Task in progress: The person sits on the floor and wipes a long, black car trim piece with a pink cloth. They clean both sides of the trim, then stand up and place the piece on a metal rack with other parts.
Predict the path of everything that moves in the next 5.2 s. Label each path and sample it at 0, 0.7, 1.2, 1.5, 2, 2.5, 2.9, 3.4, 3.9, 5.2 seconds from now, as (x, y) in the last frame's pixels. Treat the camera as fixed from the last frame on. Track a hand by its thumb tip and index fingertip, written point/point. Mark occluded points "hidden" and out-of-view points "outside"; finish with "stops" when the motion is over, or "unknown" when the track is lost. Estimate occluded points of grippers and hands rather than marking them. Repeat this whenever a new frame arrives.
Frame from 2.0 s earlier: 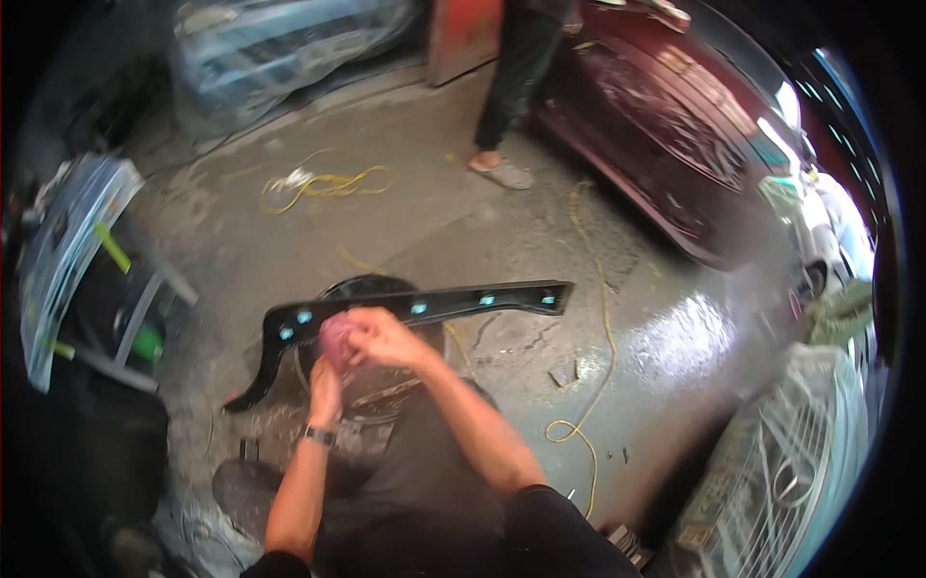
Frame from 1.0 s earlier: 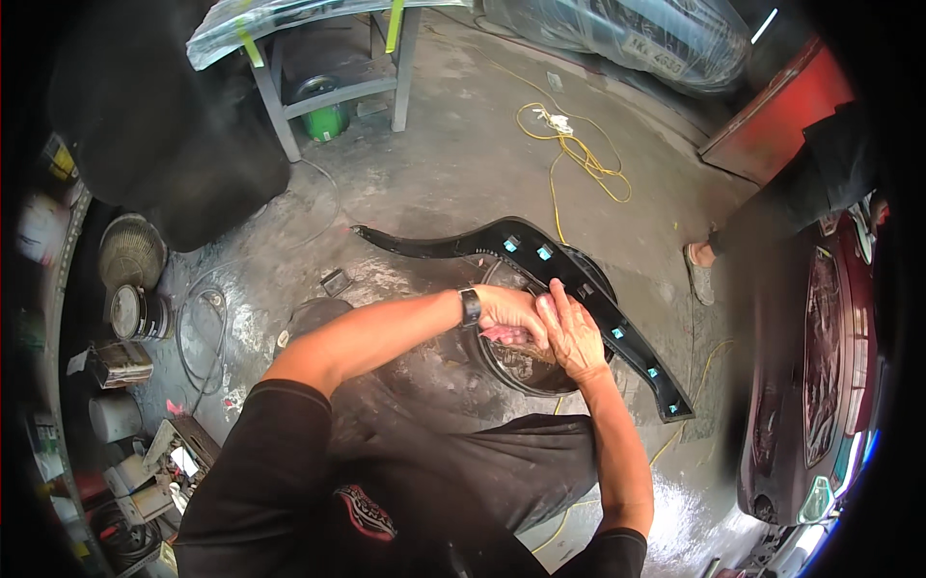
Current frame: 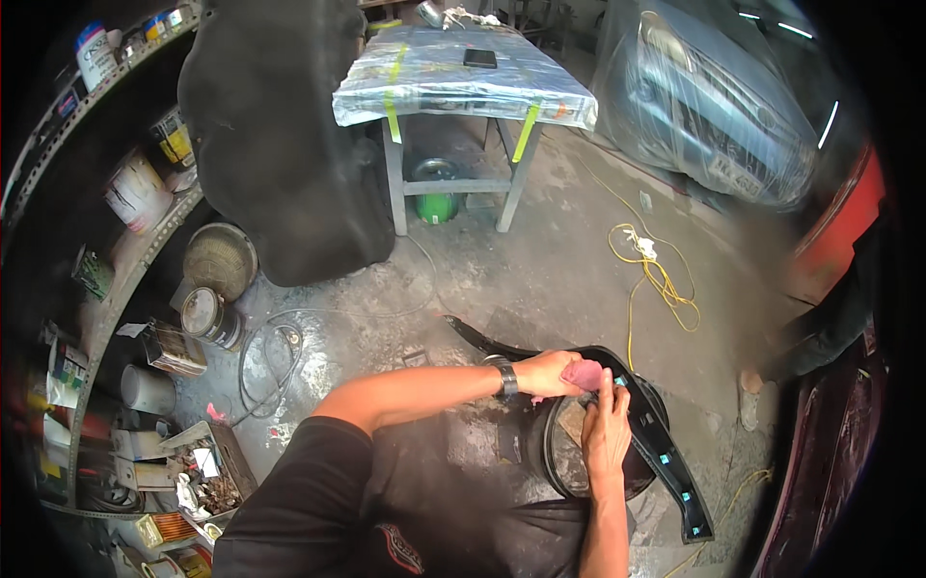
long black car trim piece: (637, 405) (637, 405) (637, 405) (637, 405) (637, 405) (637, 405) (637, 405) (629, 413) (629, 422) (627, 424)
pink cloth: (583, 376) (555, 407) (537, 388) (552, 384) (562, 365) (574, 347) (615, 349) (633, 400) (633, 408) (632, 410)
left hand: (577, 394)/(576, 380) (555, 397)/(560, 391) (542, 381)/(549, 373) (555, 374)/(562, 364) (552, 372)/(575, 346) (571, 343)/(571, 320) (625, 364)/(634, 345) (637, 414)/(650, 392) (643, 422)/(654, 393) (645, 424)/(655, 395)
right hand: (590, 415)/(602, 376) (544, 415)/(543, 411) (520, 396)/(523, 399) (532, 396)/(537, 402) (581, 368)/(563, 380) (593, 366)/(589, 357) (638, 393)/(644, 386) (684, 551)/(687, 550) (675, 542)/(674, 552) (673, 544)/(677, 546)

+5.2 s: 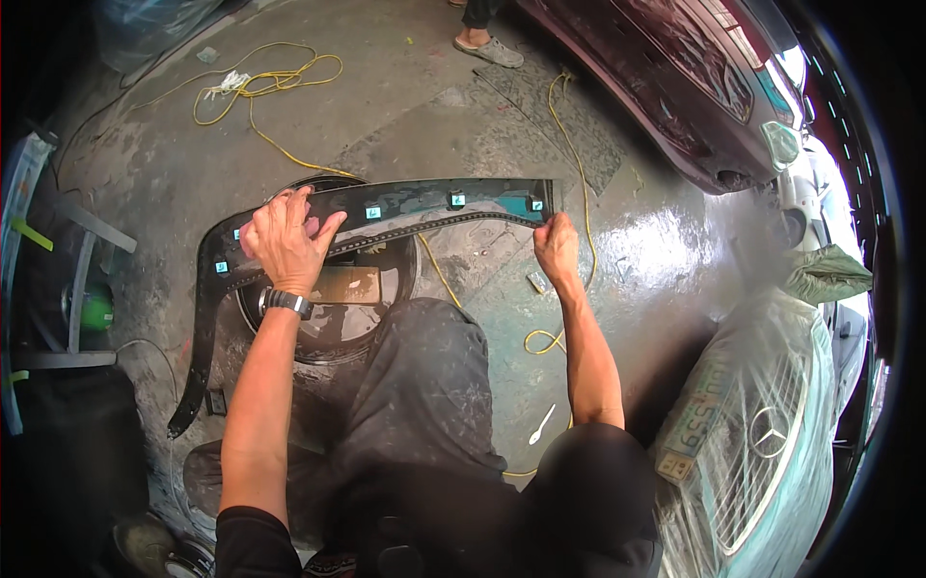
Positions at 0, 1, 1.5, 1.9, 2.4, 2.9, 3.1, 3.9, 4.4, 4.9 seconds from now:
right hand: (544, 227)/(551, 224) (546, 225)/(550, 230) (553, 185)/(569, 186) (552, 181)/(563, 185) (549, 178)/(558, 179) (563, 176)/(561, 183) (571, 180)/(568, 183) (559, 177)/(565, 184) (557, 175)/(565, 182) (573, 183)/(568, 188)

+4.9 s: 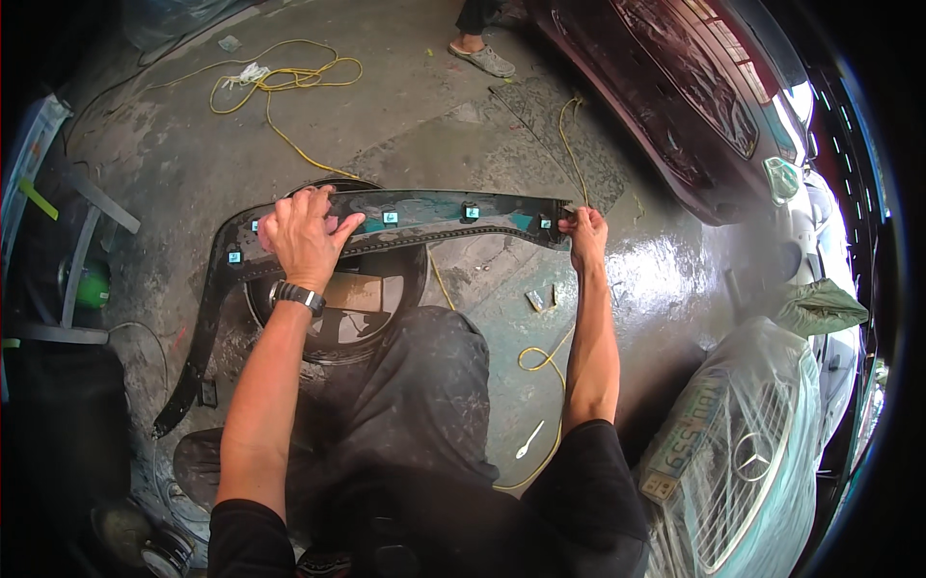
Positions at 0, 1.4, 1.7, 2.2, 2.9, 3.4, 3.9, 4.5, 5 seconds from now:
long black car trim piece: (376, 215) (375, 213) (377, 214) (377, 213) (340, 212) (371, 213) (374, 210) (315, 239) (315, 239)
pink cloth: (330, 225) (329, 224) (330, 225) (312, 217) (282, 204) (576, 204) (553, 214) (577, 252) (359, 316)
left hand: (358, 217)/(329, 189) (356, 218)/(328, 188) (358, 218)/(328, 188) (357, 217)/(328, 188) (294, 187)/(300, 173) (363, 212)/(342, 196) (361, 204)/(336, 193) (323, 300)/(290, 231) (286, 292)/(236, 238)
right hand: (579, 207)/(573, 211) (562, 199)/(566, 206) (568, 198)/(568, 205) (569, 199)/(573, 205) (374, 223)/(373, 206) (565, 206)/(579, 195) (558, 242)/(565, 219) (587, 260)/(586, 247) (383, 302)/(361, 279)

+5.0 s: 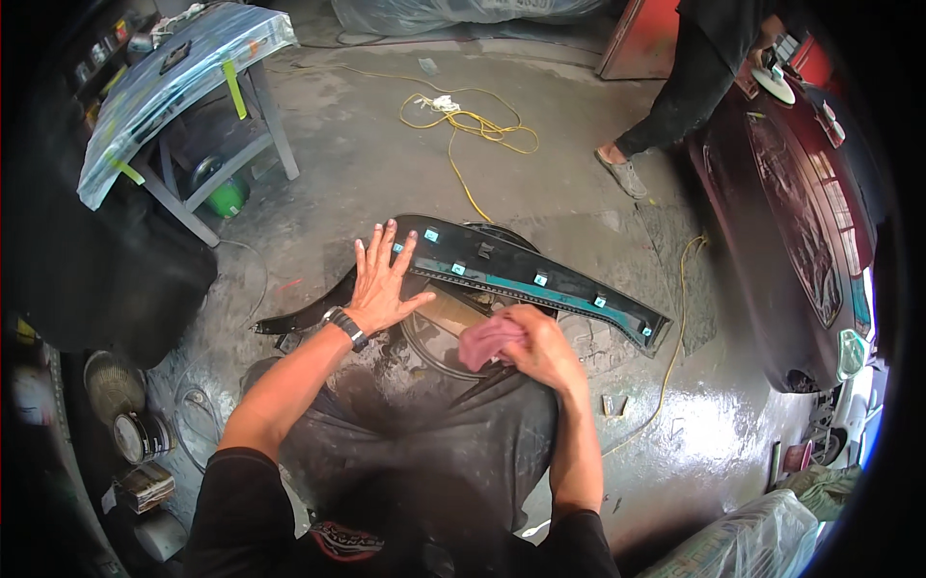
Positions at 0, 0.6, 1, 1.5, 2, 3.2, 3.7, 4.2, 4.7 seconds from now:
long black car trim piece: (480, 260) (466, 241) (407, 282) (446, 271) (396, 242) (369, 219) stops
pink cloth: (489, 341) (458, 342) (451, 344) (454, 344) (456, 346) (426, 311) (444, 290) (432, 266) (394, 295)
left hand: (430, 296)/(414, 232) (352, 258)/(357, 242) (329, 239)/(333, 227) (385, 221)/(375, 211) (327, 181)/(303, 170) (368, 257)/(359, 238) (418, 251)/(419, 252) (420, 251)/(451, 248) (423, 307)/(419, 294)
right hand: (513, 339)/(505, 314) (467, 342)/(467, 331) (457, 346)/(461, 342) (461, 346)/(461, 331) (454, 349)/(457, 334) (424, 325)/(433, 311) (441, 295)/(450, 289) (427, 281)/(443, 251) (431, 284)/(409, 248)

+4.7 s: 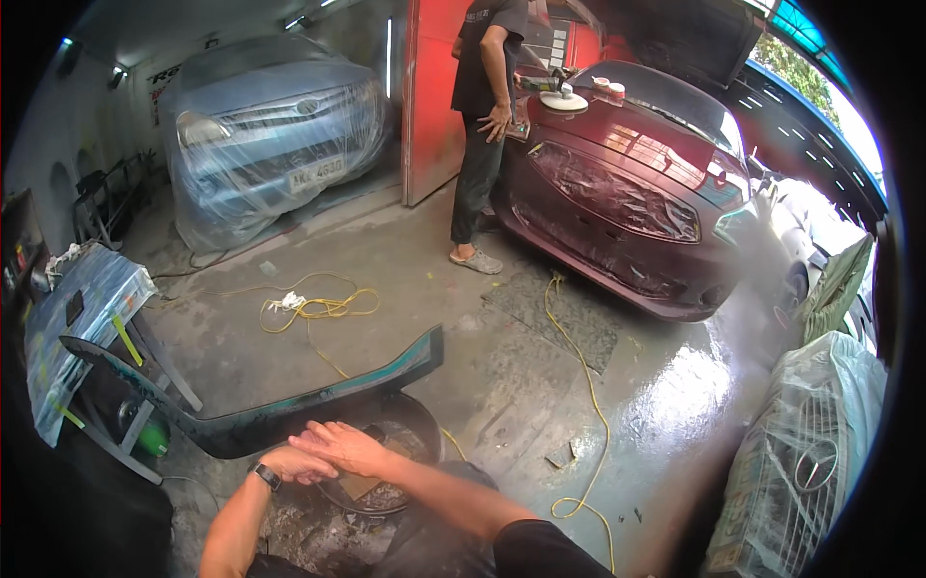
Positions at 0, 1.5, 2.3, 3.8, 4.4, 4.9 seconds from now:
pink cloth: (307, 474) hidden (322, 444) (285, 437) (289, 452) (293, 456)
left hand: (334, 474)/(326, 466) (325, 479)/(311, 474) (318, 427)/(331, 408) (264, 460)/(269, 461) (280, 474)/(275, 456) (237, 438)/(250, 433)
right hand: (330, 455)/(298, 435) (310, 456)/(311, 448) (312, 455)/(317, 453) (284, 406)/(286, 410) (281, 420)/(281, 422) (308, 400)/(311, 407)

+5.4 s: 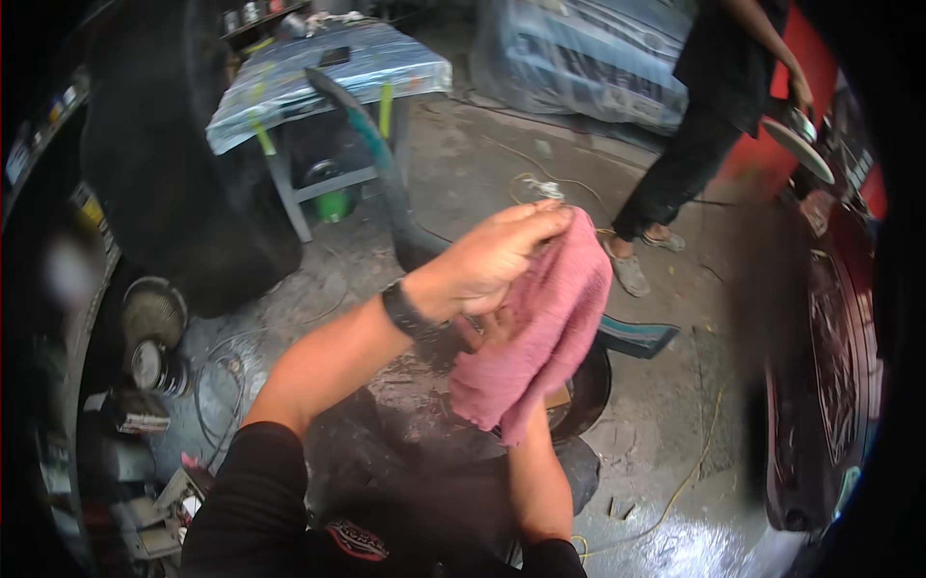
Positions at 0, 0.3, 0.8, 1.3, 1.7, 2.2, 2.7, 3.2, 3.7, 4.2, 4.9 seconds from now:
long black car trim piece: (431, 254) (446, 272) (455, 282) (454, 284) (491, 276) (397, 252) (410, 258) (400, 291) (364, 327) (364, 264) (391, 258)
pink cloth: (543, 325) (583, 357) (634, 379) (632, 342) (482, 245) (653, 314) (587, 292) (709, 320) (714, 406) hidden hidden
left hand: (561, 210)/(581, 217) (419, 235)/(385, 221) (402, 222)/(416, 233) (389, 216)/(414, 224) (400, 202)/(433, 210) (282, 174)/(338, 176) (336, 169)/(381, 169) (334, 113)/(374, 144) (283, 51)/(330, 111) outside unknown
right hand: (516, 319)/(511, 278) (610, 317)/(595, 286) (627, 356)/(648, 350) (647, 312)/(650, 306) (426, 278)/(447, 230) (673, 302)/(686, 282) (605, 291)/(615, 272) (733, 306)/(728, 301) (715, 428)/(707, 438) unknown

